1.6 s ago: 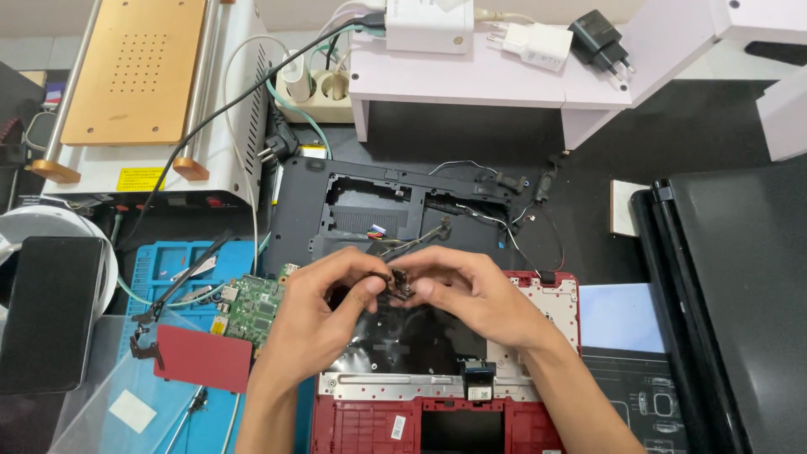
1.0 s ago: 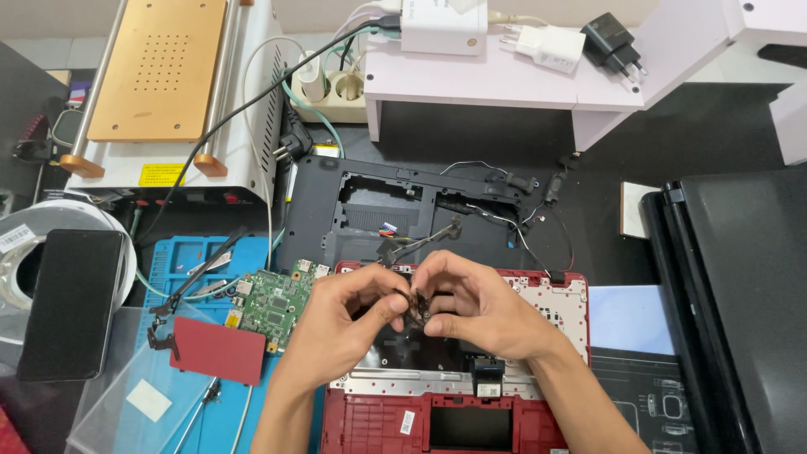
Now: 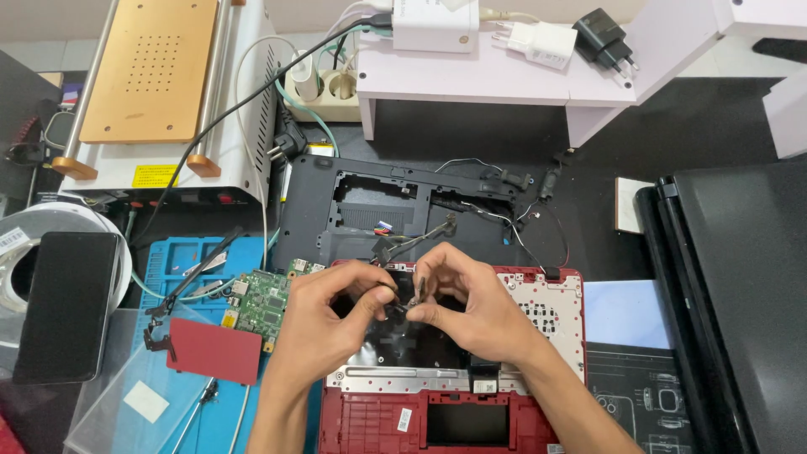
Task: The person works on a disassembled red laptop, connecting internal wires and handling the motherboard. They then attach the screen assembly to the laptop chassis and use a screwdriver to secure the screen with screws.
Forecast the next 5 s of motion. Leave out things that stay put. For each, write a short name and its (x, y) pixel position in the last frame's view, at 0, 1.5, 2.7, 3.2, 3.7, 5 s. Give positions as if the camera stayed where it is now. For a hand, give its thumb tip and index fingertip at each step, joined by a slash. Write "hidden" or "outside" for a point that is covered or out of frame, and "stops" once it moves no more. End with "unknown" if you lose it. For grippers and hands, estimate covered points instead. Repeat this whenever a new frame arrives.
small metal laptop hinge: (403, 304) (399, 286) (381, 274) (352, 265) (354, 265) (282, 420)
left hand: (385, 296)/(387, 286) (372, 274)/(379, 269) (362, 269)/(362, 265) (338, 263)/(336, 256) (340, 264)/(337, 253) (279, 408)/(272, 393)
right hand: (408, 319)/(420, 289) (406, 304)/(420, 283) (411, 302)/(398, 300) (417, 295)/(402, 291) (417, 295)/(402, 291) outside/(422, 432)

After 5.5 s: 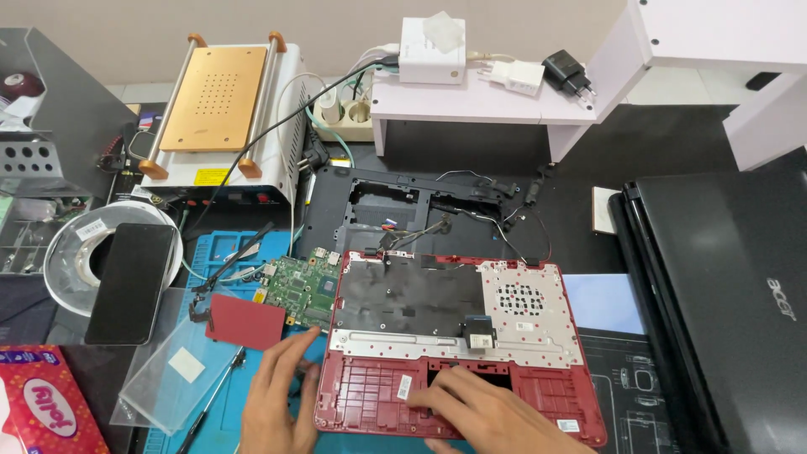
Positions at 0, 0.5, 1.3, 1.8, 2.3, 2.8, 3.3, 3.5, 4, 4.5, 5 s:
red laptop keyboard top case: (454, 343) (477, 290) (460, 188) (437, 164) (618, 219) (722, 303) (733, 305) (735, 291) stops
laptop screen panel in red lid: hidden (460, 361) (449, 354) (461, 375) (445, 371) (451, 357) (458, 360) (459, 361) (440, 342) (398, 340) (408, 326)
black Acer screen bezel: hidden (460, 361) (449, 351) (462, 371) (445, 371) (452, 355) (459, 357) (459, 359) (440, 340) (401, 340) (408, 326)
left hand: (319, 374)/(316, 336) (325, 292)/(337, 258) (321, 173)/(330, 172) (266, 160)/(273, 162) (489, 142)/(487, 148) (648, 182)/(636, 187) (660, 186)/(650, 171) (583, 204)/(584, 192) (332, 365)/(323, 341) (318, 255)/(315, 240) (450, 222)/(456, 211)
right hand: (429, 448)/(418, 401) (506, 336)/(504, 299) (542, 321)/(543, 309) (562, 328)/(553, 314) (543, 318)/(543, 299) (544, 309)/(531, 290) (542, 315)/(531, 301) (553, 316)/(539, 305) (555, 320)/(540, 306) (544, 374)/(502, 334) (520, 412)/(517, 409)

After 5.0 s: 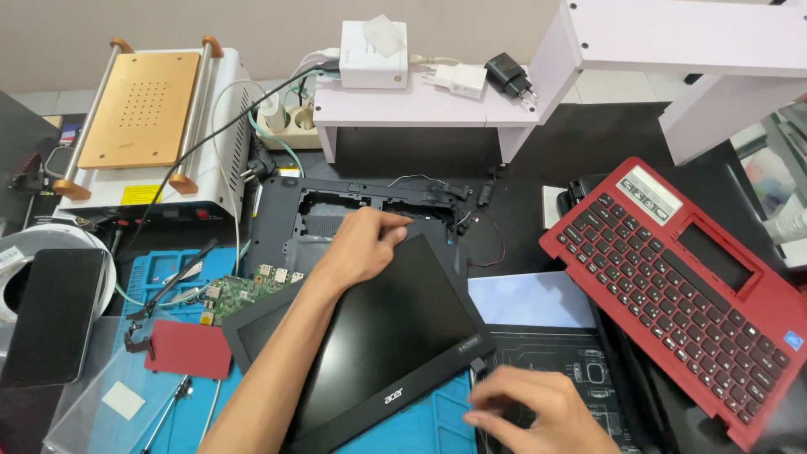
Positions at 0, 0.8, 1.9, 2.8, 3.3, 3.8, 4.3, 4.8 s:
laptop screen panel in red lid: (363, 340) (382, 323) (384, 325) (386, 318) stops
black Acer screen bezel: (363, 340) (382, 323) (384, 325) (386, 318) stops
left hand: (401, 231)/(407, 219) (337, 449)/(329, 402) (336, 450)/(331, 424) (321, 452)/(331, 428) outside/(325, 426) outside/(317, 425) outside/(325, 427) (305, 450)/(323, 421)
right hand: (477, 420)/(476, 416) (440, 389)/(438, 356) (425, 397)/(423, 359) (401, 403)/(394, 368) (397, 402)/(393, 369) (396, 401)/(393, 367) (396, 406)/(393, 368) (385, 406)/(393, 368)

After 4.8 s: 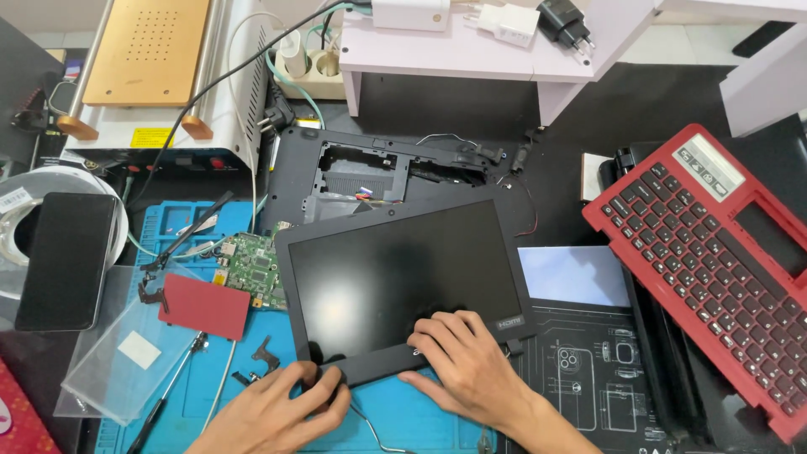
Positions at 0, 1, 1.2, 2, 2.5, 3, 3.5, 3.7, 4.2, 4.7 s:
black Acer screen bezel: (405, 288) (396, 293) (394, 292) (421, 287) (418, 284) (409, 283) (409, 285) (409, 279) (407, 285) (414, 293)
left hand: (319, 417)/(339, 390) (282, 376)/(293, 326) (275, 363)/(294, 325) (291, 298)/(312, 264) (299, 275)/(308, 246) (293, 267)/(298, 240) (299, 261)/(297, 234) (303, 273)/(296, 230) stops
right hand: (405, 380)/(414, 341) (356, 394)/(348, 350) (347, 398)/(353, 353) (519, 359)/(522, 321) (546, 270)/(520, 215) (520, 282)/(513, 220) (524, 268)/(516, 220) (513, 259)/(519, 212) (516, 249)/(530, 209) (509, 254)/(526, 199)

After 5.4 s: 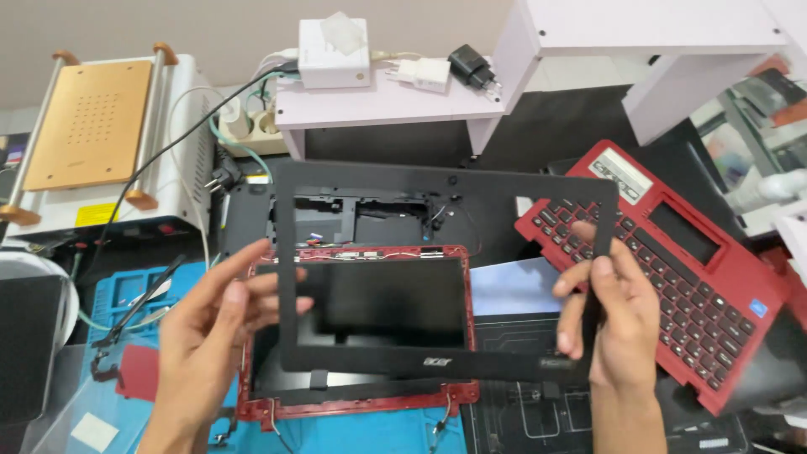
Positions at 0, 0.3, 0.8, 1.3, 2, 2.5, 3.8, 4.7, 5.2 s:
laptop screen panel in red lid: (361, 328) (361, 328) (361, 328) (310, 347) (364, 321) (362, 324) (350, 325) stops
black Acer screen bezel: (439, 272) (484, 230) (432, 245) (560, 248) stops
small metal laptop hinge: hidden hidden hidden hidden (225, 425) (231, 426) (326, 389) (318, 430) (258, 435)
left hand: (249, 288)/(253, 247) (344, 242)/(350, 211) (322, 238)/(314, 223) (254, 285)/(241, 254) (224, 317)/(225, 288) outside/(233, 437) (331, 405)/(322, 398) (330, 446)/(327, 429) (261, 450)/(250, 434)
right hand: (597, 261)/(570, 231) (603, 251)/(598, 227) (510, 247)/(530, 222) (422, 301)/(432, 271) (462, 267)/(469, 258) (452, 265)/(459, 244) (342, 398)/(349, 396) (335, 411)/(324, 388) (341, 390)/(331, 382)

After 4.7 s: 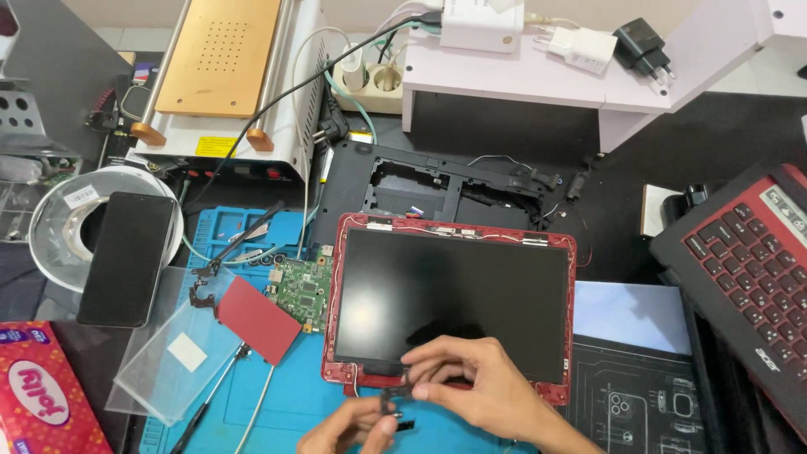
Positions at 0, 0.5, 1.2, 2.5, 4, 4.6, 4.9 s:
small metal laptop hinge: (395, 404) (333, 390) (337, 383) (340, 398) stops
left hand: (394, 417)/(391, 398) (329, 403)/(322, 385) (346, 380)/(329, 379) (334, 426)/(333, 388) (333, 410)/(336, 371) (335, 403)/(336, 375) (335, 377)/(323, 350)
right hand: (419, 391)/(408, 364) (426, 371)/(415, 360) (428, 368)/(417, 361) (385, 401)/(357, 371) stops

